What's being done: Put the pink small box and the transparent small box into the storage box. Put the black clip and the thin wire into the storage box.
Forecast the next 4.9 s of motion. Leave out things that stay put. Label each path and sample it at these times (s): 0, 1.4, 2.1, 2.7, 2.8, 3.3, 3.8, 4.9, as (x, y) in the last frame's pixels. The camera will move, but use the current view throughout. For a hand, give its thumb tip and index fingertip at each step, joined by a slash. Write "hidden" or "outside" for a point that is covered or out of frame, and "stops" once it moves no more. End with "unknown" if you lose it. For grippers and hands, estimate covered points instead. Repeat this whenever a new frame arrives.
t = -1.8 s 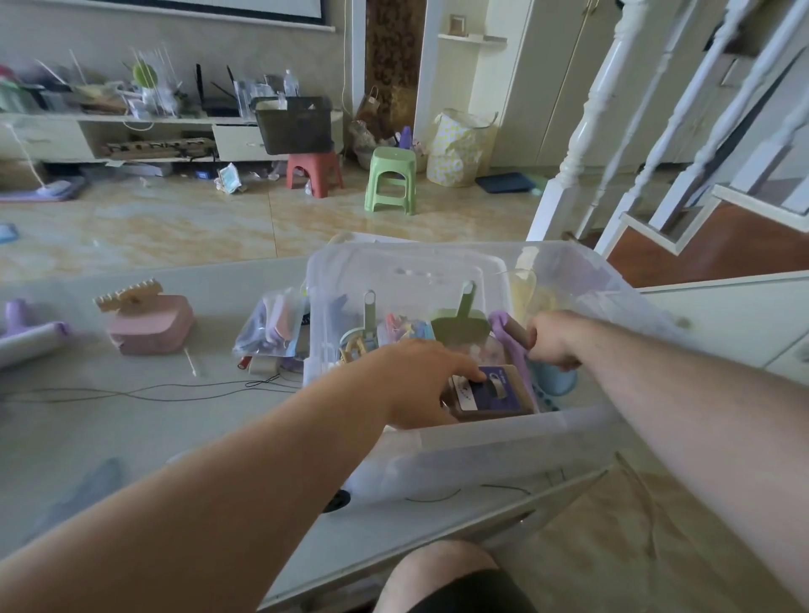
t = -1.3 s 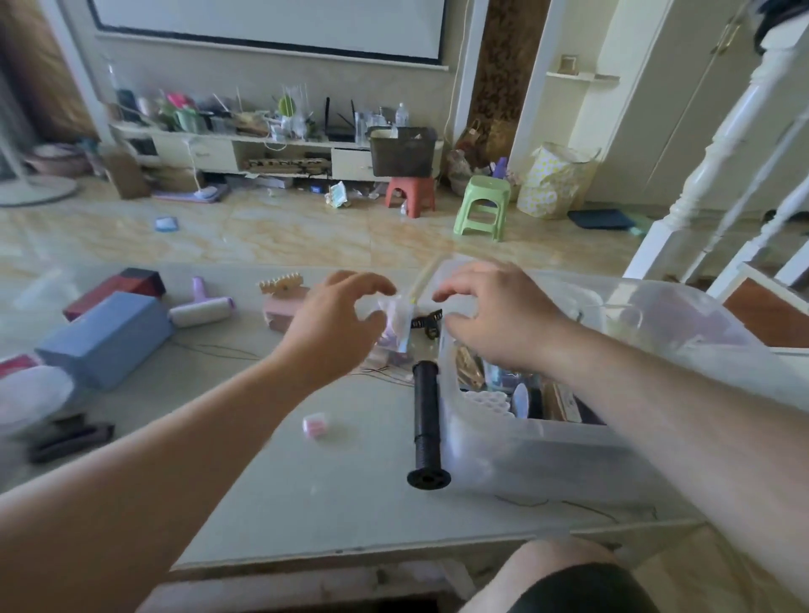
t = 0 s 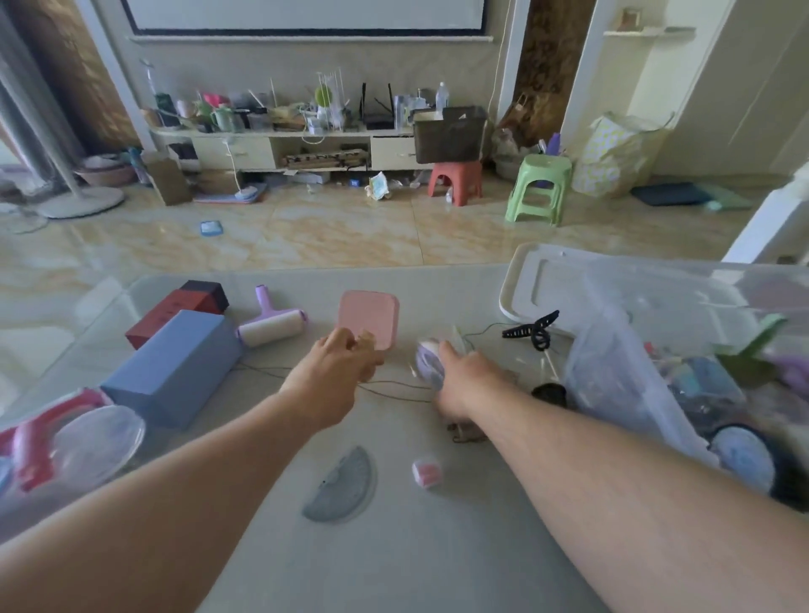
beige hair claw clip: (358, 344) outside (790, 420) stops
clear plastic bag of pastel items: (431, 363) outside outside stops
pink box: (368, 317) (368, 317) (373, 316) (378, 315) (380, 309) (365, 339) (643, 192) outside
small translucent rectangular box: (523, 396) (523, 396) (523, 396) (447, 382) (449, 384) (436, 368) (778, 226) hidden
left hand: (339, 377)/(375, 363) outside (574, 300)/(584, 246) (396, 328)/(373, 290) (402, 318)/(379, 288) (386, 343)/(354, 308) (722, 225)/(657, 155) outside
right hand: (449, 393)/(442, 342) outside outside (442, 402)/(458, 379) (442, 403)/(457, 384) (441, 382)/(445, 360) (782, 285)/(790, 246) outside

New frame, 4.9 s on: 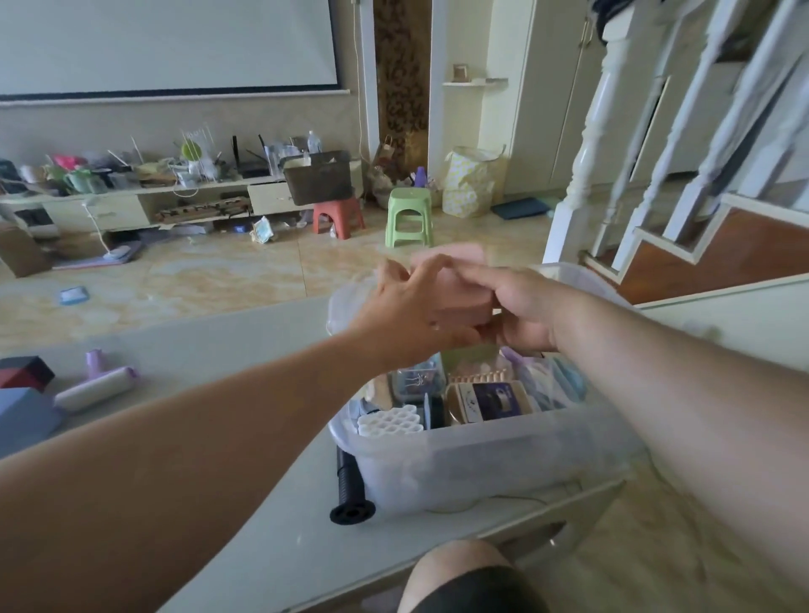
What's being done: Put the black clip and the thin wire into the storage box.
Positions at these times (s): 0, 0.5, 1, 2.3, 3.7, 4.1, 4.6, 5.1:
pink box: (455, 284) (552, 353) (525, 345) (540, 346) stops
small translucent rectangular box: hidden (377, 338) (375, 365) (375, 365) (375, 365) (375, 365) (375, 365) hidden
black openwork hair claw clip: (338, 348) (338, 348) (338, 348) (338, 348) (293, 386) (238, 345) (421, 310) hidden
left hand: (474, 332)/(451, 262) (455, 372)/(431, 366) (475, 394)/(470, 371) (249, 427)/(251, 408) (252, 436)/(270, 429) (236, 411)/(247, 403) (355, 332)/(370, 313) (399, 423)/(372, 412)
right hand: (455, 276)/(453, 294) (552, 337)/(535, 322) (536, 366)/(521, 314) (300, 423)/(307, 396) (304, 396)/(294, 381) (238, 368)/(242, 339) (418, 354)/(404, 317) (400, 401)/(385, 405)

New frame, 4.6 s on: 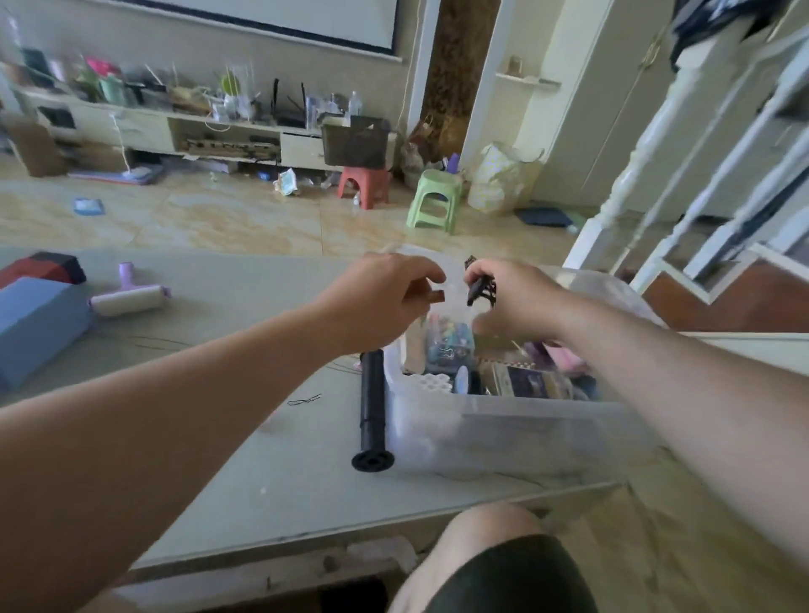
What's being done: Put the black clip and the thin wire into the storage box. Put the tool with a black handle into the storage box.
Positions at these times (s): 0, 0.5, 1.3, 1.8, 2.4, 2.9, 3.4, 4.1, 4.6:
small clear cube case with pink contents: (256, 417) (256, 417) (256, 417) (256, 417) (256, 417) (256, 417) (255, 416) (251, 397) (248, 393)
white cotton swabs: hidden hidden hidden hidden (315, 339) (319, 365) (300, 366) (288, 387) (278, 404)
left hand: (425, 293)/(440, 279) (441, 387)/(414, 372) (291, 411)/(301, 379) (267, 390)/(283, 365) (239, 361)/(248, 360) (237, 361)/(246, 361) (264, 404)/(243, 404) (241, 401)/(249, 392) (244, 397)/(253, 386)
right hand: (472, 327)/(463, 290) (439, 368)/(427, 369) (304, 329)/(300, 287) (335, 360)/(345, 327) (349, 348)/(346, 347) (320, 364)/(327, 354) (313, 371)/(310, 366) (305, 398)/(296, 404) (306, 401)/(296, 402)

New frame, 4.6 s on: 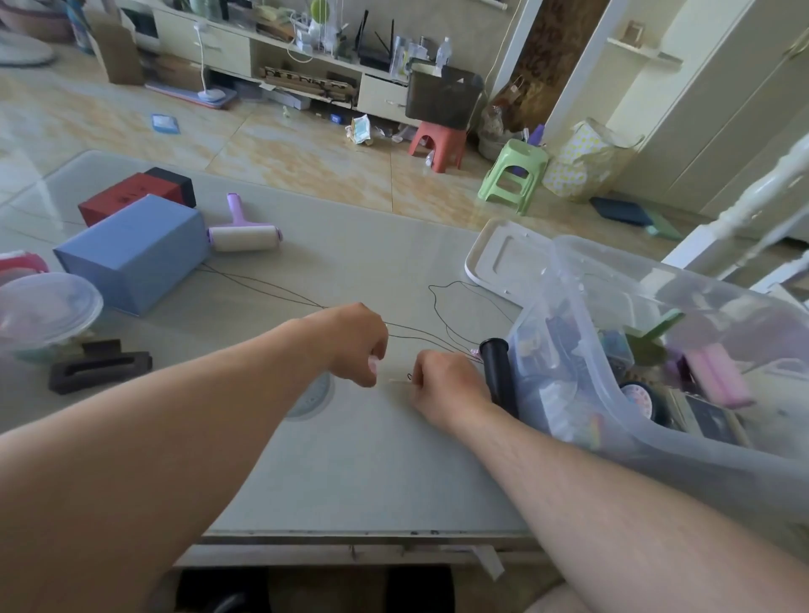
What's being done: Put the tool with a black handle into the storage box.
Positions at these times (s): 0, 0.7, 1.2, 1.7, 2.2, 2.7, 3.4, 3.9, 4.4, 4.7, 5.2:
small clear cube case with pink contents: (374, 365) (636, 312) (608, 448) (608, 448) hidden hidden hidden hidden hidden hidden hidden
thin black wire hairpin: (410, 378) (684, 324) hidden hidden hidden hidden hidden hidden hidden hidden hidden
black flanged tube handle: (499, 378) (499, 378) (499, 378) (499, 378) (504, 409) (420, 395) (414, 348) (430, 347) (544, 185) (722, 339) (683, 388)
gray semicircular protractor: (311, 397) (311, 397) (311, 397) (311, 397) (322, 388) (359, 432) (333, 438) (345, 452) stops
small pink clip: (474, 353) (474, 353) (474, 353) (474, 353) (474, 353) (474, 353) (474, 353) (390, 362) (484, 294) (626, 330) hidden
left hand: (376, 370)/(380, 359) (671, 327)/(659, 314) (664, 418)/(640, 421) (524, 333)/(520, 300) (317, 420)/(322, 356) (352, 414)/(381, 400) (326, 465)/(337, 404) (390, 378)/(375, 369) (526, 302)/(494, 312) (706, 346)/(678, 339) (642, 352)/(639, 339)
right hand: (432, 385)/(419, 384) (700, 348)/(701, 345) (652, 389)/(648, 382) (670, 302)/(645, 286) (460, 399)/(461, 364) (419, 415)/(410, 355) (433, 387)/(427, 344) (439, 372)/(442, 331) (585, 252)/(583, 171) (779, 371)/(748, 347) (731, 409)/(685, 382)

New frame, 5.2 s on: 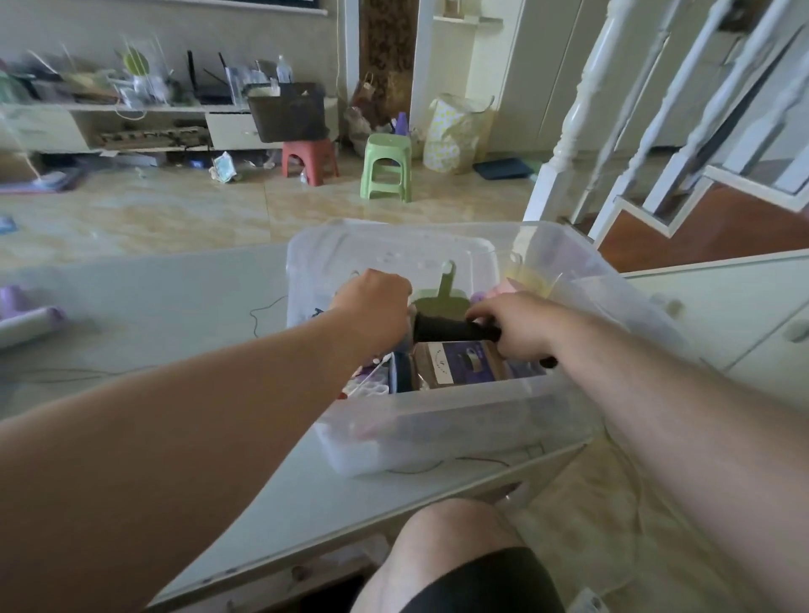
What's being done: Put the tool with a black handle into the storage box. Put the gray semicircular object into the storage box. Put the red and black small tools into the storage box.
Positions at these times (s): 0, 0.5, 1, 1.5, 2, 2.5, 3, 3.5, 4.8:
gray semicircular protractor: (67, 535) (67, 535) (87, 522) outside (310, 358) (354, 348) hidden hidden hidden
red-handled lint roller: outside outside outside outside outside outside outside outside (242, 263)
black rectangular hair claw clip: outside outside outside outside outside outside outside outside (400, 270)
left hand: (402, 315)/(403, 303) (51, 501)/(87, 459) outside/(70, 495) outside/(102, 610) (260, 353)/(265, 326) (320, 368)/(338, 376) outside outside (225, 312)/(247, 295)
right hand: (501, 339)/(463, 327) (99, 410)/(67, 390) outside/(108, 491) outside (264, 427)/(280, 325) (354, 370)/(364, 370) outside outside (412, 302)/(395, 251)

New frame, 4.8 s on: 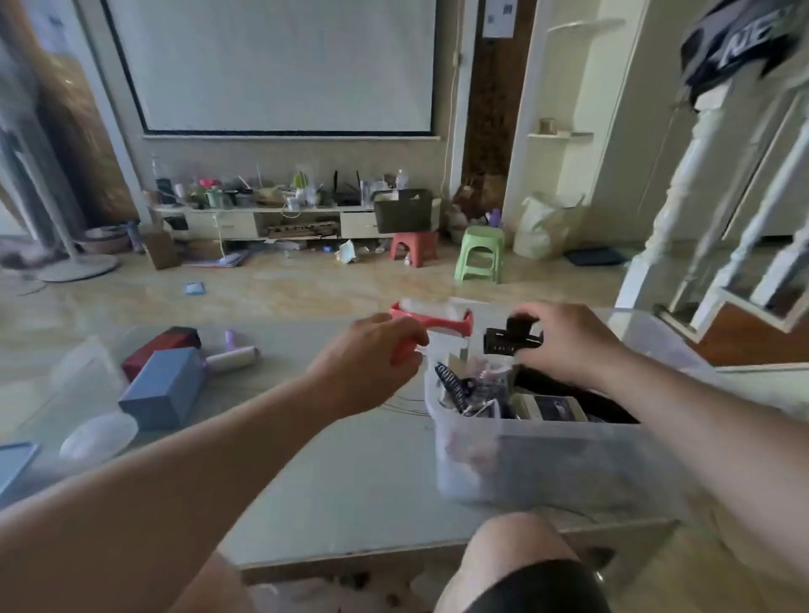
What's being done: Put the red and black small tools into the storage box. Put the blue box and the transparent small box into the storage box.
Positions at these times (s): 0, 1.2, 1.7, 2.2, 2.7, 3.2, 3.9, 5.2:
red-handled lint roller: (427, 324) (465, 395) stops
blue box: (164, 388) (164, 388) (164, 388) (165, 384) (261, 367) (607, 358) (629, 414) (632, 427)
round clear plastic container: (99, 439) (99, 439) (122, 426) (144, 439) (202, 386) (513, 360) (555, 383) (578, 368)
left hand: (416, 349)/(426, 342) (376, 342)/(380, 343) (129, 438)/(99, 409) (151, 455)/(134, 414) (217, 423)/(196, 357) (533, 391)/(524, 313) (575, 415)/(566, 355) (550, 378)/(583, 364)
right hand: (521, 358)/(509, 323) (453, 340)/(436, 323) (170, 392)/(161, 384) (138, 410)/(151, 409) (254, 388)/(256, 327) (607, 381)/(615, 309) (675, 424)/(616, 386) (652, 392)/(639, 355)

